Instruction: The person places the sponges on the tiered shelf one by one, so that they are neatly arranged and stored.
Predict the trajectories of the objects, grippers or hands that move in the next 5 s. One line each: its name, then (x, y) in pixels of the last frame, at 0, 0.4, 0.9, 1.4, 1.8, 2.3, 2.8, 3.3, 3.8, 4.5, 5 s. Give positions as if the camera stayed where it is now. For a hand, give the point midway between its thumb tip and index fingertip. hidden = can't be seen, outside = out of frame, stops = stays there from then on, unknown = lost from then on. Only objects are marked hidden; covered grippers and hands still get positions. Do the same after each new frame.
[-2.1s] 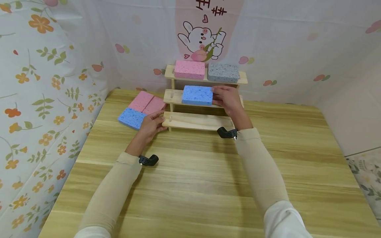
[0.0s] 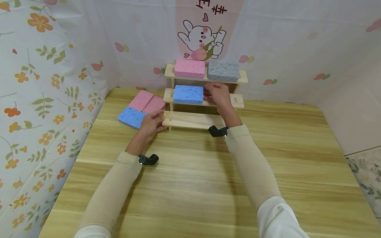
left hand: (166, 113) (166, 113) (166, 113) (158, 112) (141, 103) (125, 98) (125, 93) (130, 95) (132, 98) (136, 99) (134, 91)
right hand: (208, 85) (208, 85) (212, 86) (219, 92) (225, 99) (231, 110) (242, 116) (248, 121) (242, 123) stops

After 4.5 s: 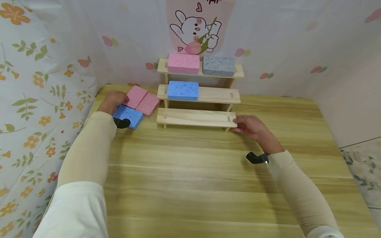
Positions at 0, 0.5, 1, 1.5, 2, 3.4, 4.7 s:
pink sponge: (135, 97) (132, 90) (131, 85) (130, 87) (131, 84) (161, 87) (201, 88)
left hand: (128, 96) (126, 87) (121, 80) (119, 80) (118, 76) (150, 81) (192, 80)

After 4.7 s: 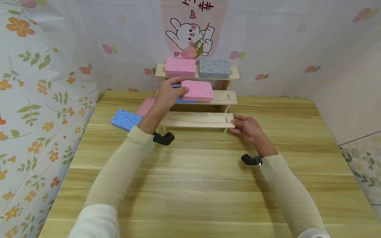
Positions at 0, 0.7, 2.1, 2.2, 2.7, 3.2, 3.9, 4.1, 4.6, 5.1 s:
pink sponge: (197, 91) (209, 90) (214, 92) (214, 92) stops
left hand: (189, 82) (202, 81) (210, 81) (211, 81) (215, 83) (212, 80) (177, 74) (167, 75) (144, 79) (137, 90)

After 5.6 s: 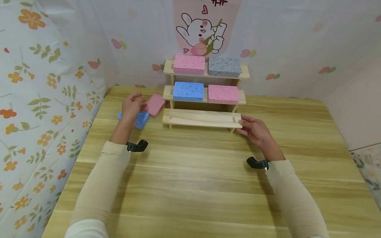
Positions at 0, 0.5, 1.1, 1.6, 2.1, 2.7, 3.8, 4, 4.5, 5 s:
blue sponge: (134, 118) (134, 118) (134, 118) (134, 118) (134, 118) (134, 116) (131, 116) (132, 116) (146, 119) (166, 118)
left hand: (145, 95) (150, 101) (150, 101) (125, 97) (116, 100) (120, 109) (121, 111) (121, 112) (136, 115) (156, 114)

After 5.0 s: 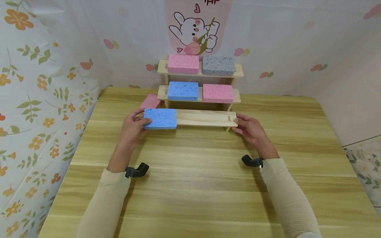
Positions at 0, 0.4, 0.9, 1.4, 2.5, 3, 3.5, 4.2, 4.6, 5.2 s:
blue sponge: (160, 118) (176, 119) (183, 118) (191, 118) (206, 116) (213, 116) stops
left hand: (150, 114) (166, 114) (174, 113) (182, 113) (197, 110) (204, 111) (206, 111) (206, 111) (204, 111) (186, 111)

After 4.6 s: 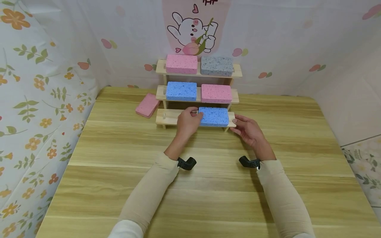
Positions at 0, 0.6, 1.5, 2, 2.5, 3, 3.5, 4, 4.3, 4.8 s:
pink sponge: (148, 105) (148, 105) (148, 105) (148, 105) (147, 106) (150, 107) (150, 109) (144, 109) stops
left hand: (203, 111) (185, 111) (154, 106) (140, 107) (137, 110) (144, 112) (143, 112) (133, 107) (126, 103) (127, 102)

